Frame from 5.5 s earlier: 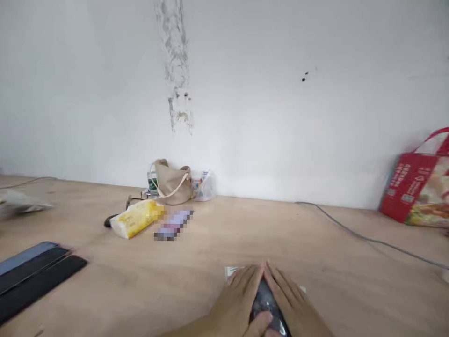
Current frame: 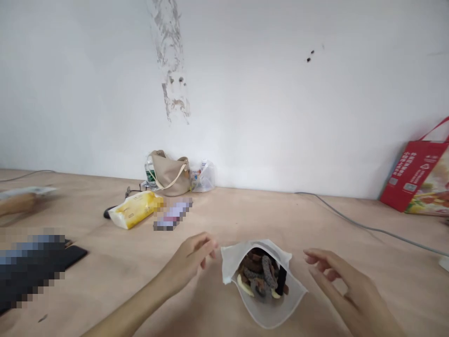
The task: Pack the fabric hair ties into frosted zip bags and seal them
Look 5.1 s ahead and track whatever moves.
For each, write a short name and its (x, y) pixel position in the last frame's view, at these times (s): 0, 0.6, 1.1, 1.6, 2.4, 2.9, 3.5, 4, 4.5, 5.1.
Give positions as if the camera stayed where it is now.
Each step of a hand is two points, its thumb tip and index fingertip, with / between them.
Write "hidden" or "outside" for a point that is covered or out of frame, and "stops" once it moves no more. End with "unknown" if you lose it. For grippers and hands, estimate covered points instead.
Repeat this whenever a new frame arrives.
frosted zip bag: (261, 281) (264, 286) (271, 257) (274, 274) (261, 213) (261, 218) (269, 246) (270, 244) (267, 241) (269, 240)
left hand: (221, 241)/(218, 253) (246, 261)/(239, 277) (244, 244)/(246, 259) (239, 255)/(242, 268) (235, 206)/(242, 210) (244, 215)/(245, 220) (244, 238)/(244, 251) (249, 237)/(253, 242) (245, 246)/(249, 233) (238, 293)/(252, 301)
right hand: (312, 271)/(303, 261) (281, 272)/(287, 288) (291, 260)/(288, 269) (297, 274)/(290, 279) (278, 216)/(275, 217) (277, 221)/(275, 223) (292, 252)/(284, 256) (291, 249)/(282, 250) (287, 248)/(279, 245) (300, 293)/(281, 282)

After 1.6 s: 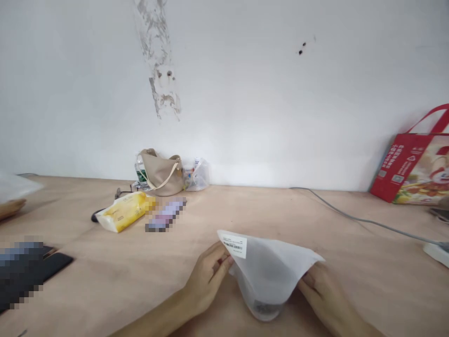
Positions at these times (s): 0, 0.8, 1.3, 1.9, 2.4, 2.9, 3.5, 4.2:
frosted zip bag: (268, 271) (255, 210) (255, 215) (262, 244) (263, 242) (261, 238) stops
left hand: (233, 254)/(237, 267) (229, 204)/(237, 207) (239, 212)/(240, 217) (238, 236)/(238, 249) (244, 235)/(248, 240) (240, 244)/(244, 230) (232, 293)/(247, 300) (225, 281)/(241, 301)
right hand: (292, 269)/(285, 274) (273, 212)/(270, 213) (271, 217)/(269, 219) (286, 248)/(278, 251) (285, 245)/(276, 246) (281, 244)/(274, 241) (295, 288)/(276, 278) outside

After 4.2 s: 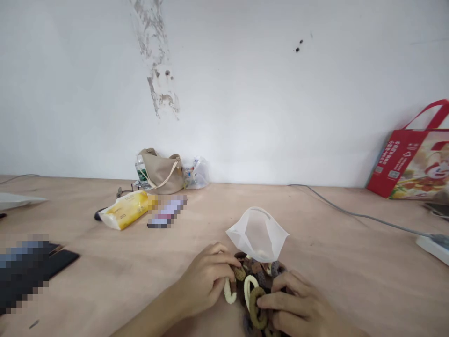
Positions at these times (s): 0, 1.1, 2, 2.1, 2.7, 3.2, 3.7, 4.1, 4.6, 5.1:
cream fabric hair tie: (230, 290) (229, 287) (236, 262) (245, 243) (260, 241) (260, 241) (260, 241) (260, 241) hidden hidden
cream fabric hair tie: (250, 290) (250, 290) (250, 290) (250, 290) (250, 290) (250, 290) (246, 285) (268, 231) (262, 230) hidden
tan fabric hair tie: (258, 308) (260, 239) (260, 239) (260, 239) hidden hidden hidden hidden hidden hidden
tan fabric hair tie: hidden (260, 298) (257, 293) (258, 292) (266, 240) hidden hidden hidden hidden hidden
olive-brown fabric hair tie: hidden hidden hidden hidden (216, 278) (254, 229) (251, 232) hidden hidden hidden
left hand: (224, 274)/(239, 292) (212, 291)/(229, 295) (227, 255)/(243, 257) (236, 241)/(251, 236) (213, 290)/(215, 284) (244, 240)/(252, 239) (245, 306)/(245, 303) (253, 239)/(264, 234) (269, 330)/(259, 332) (253, 242)/(265, 231)
right hand: (270, 332)/(274, 332) (269, 312)/(265, 302) (257, 300)/(263, 299) (256, 302)/(262, 297) (292, 271)/(268, 250) (286, 291)/(260, 290) (273, 283)/(257, 278) (273, 284)/(256, 273) (286, 265)/(270, 249) (293, 274)/(279, 276)

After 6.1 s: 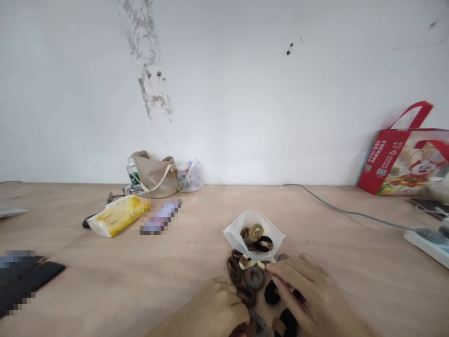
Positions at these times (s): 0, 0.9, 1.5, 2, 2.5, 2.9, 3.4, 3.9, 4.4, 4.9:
dark brown fabric hair tie: (246, 296) (240, 302) (247, 242) hidden hidden hidden hidden hidden hidden hidden
black fabric hair tie: (273, 292) (273, 292) (273, 292) (265, 265) (263, 228) hidden hidden hidden hidden hidden
black fabric hair tie: hidden hidden hidden (255, 293) (262, 300) (259, 298) (264, 244) (262, 244) hidden hidden
gray fabric hair tie: (254, 278) (254, 278) (254, 278) (254, 278) (254, 278) (253, 276) (260, 228) (250, 228) stops
gray fabric hair tie: (283, 259) (283, 259) (283, 259) (283, 259) (283, 259) (285, 266) (287, 271) (271, 249) (264, 256) hidden
cream fabric hair tie: (266, 264) (266, 264) (266, 264) (266, 264) (266, 264) (266, 264) (266, 264) (266, 264) (267, 272) (265, 235)
dark brown fabric hair tie: (234, 270) (234, 270) (234, 270) (234, 270) (234, 270) (234, 270) (234, 270) (234, 270) (235, 275) (236, 298)
left hand: outside (235, 314)/(241, 311) (246, 251)/(253, 244) (232, 277)/(238, 285) (248, 309)/(262, 298) (249, 307)/(254, 299) (255, 251)/(258, 243) (233, 243)/(237, 247) (233, 268)/(235, 270) (240, 312)/(244, 294)
right hand: (282, 278)/(267, 276) outside (262, 323)/(283, 326) (280, 287)/(267, 293) (277, 245)/(265, 245) (287, 276)/(269, 272) (297, 279)/(285, 279) (282, 251)/(272, 245) (280, 280)/(267, 279) (281, 263)/(268, 256)

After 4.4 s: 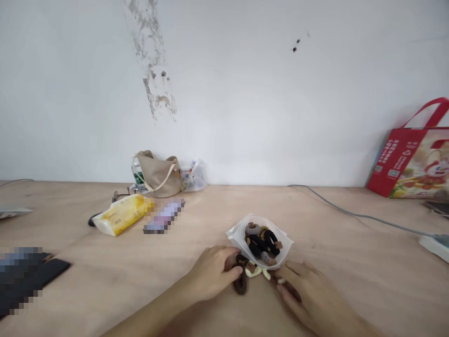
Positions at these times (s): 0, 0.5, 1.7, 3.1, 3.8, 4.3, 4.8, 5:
frosted zip bag: (260, 241) (260, 241) (260, 241) (265, 255) (244, 268) (251, 295) (253, 298) (258, 289)
cream fabric hair tie: (272, 275) (270, 238) hidden hidden hidden hidden hidden hidden
cream fabric hair tie: (253, 271) (253, 271) (256, 237) hidden hidden hidden hidden hidden
dark brown fabric hair tie: (239, 278) (240, 302) (253, 284) hidden hidden hidden hidden hidden
left hand: (236, 270)/(239, 272) (244, 317)/(247, 298) (249, 285)/(253, 291) (225, 231)/(226, 227) (221, 245)/(210, 249) (267, 313)/(265, 268) (274, 318)/(272, 277) (273, 299)/(274, 274)
right hand: (285, 284)/(272, 283) (287, 267)/(273, 260) (263, 240)/(260, 245) (301, 236)/(304, 244) (264, 241)/(257, 251) unknown

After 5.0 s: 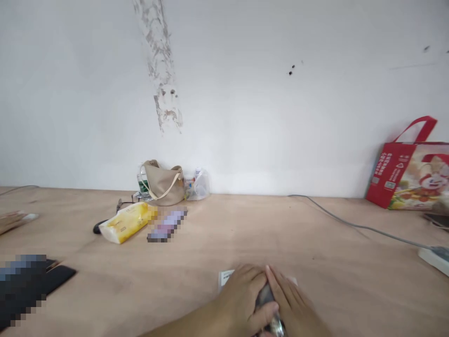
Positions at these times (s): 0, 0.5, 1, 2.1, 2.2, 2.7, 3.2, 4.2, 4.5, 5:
frosted zip bag: (261, 301) (264, 294) (264, 294) (264, 294) (264, 294) (251, 268) (239, 261) (252, 257) (251, 256) (255, 258)
left hand: (276, 311)/(277, 285) (271, 304)/(271, 267) (270, 302)/(269, 264) (272, 303)/(270, 266) (272, 303)/(270, 265) (245, 265)/(254, 250) (276, 301)/(274, 309) (240, 259)/(245, 272) (244, 262)/(249, 275) (246, 265)/(251, 278)
right hand: (271, 313)/(264, 272) (266, 320)/(265, 265) (265, 316)/(265, 266) (266, 315)/(265, 266) (266, 315)/(264, 266) (283, 276)/(277, 267) (275, 290)/(270, 275) unknown

